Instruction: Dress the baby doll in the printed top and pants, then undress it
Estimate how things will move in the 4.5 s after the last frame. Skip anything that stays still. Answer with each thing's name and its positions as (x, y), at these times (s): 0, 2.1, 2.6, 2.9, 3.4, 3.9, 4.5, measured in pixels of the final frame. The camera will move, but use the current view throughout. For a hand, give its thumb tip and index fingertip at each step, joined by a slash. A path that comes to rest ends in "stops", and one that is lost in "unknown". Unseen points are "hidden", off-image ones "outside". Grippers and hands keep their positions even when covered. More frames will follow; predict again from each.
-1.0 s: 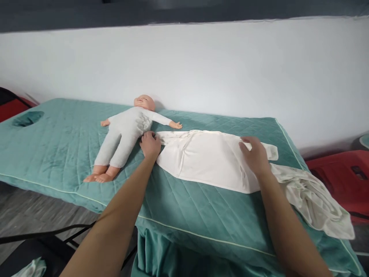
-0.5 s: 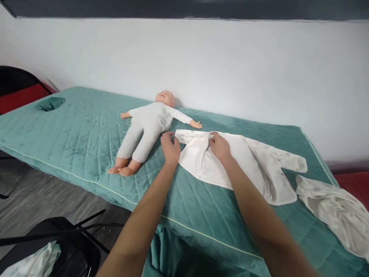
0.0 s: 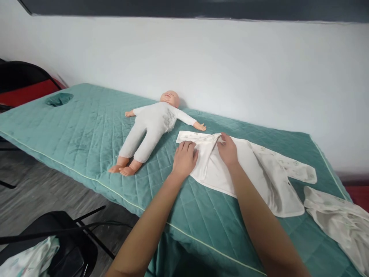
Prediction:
baby doll in white bodysuit: (156, 120) (156, 119) (223, 131) (247, 151) (245, 152) (246, 152) (261, 160)
white printed baby top: (245, 167) (271, 184) (271, 184) (271, 184) (271, 184) (214, 168) (218, 167)
left hand: (197, 151)/(197, 146) (141, 117)/(151, 130) (212, 131)/(211, 127) unknown

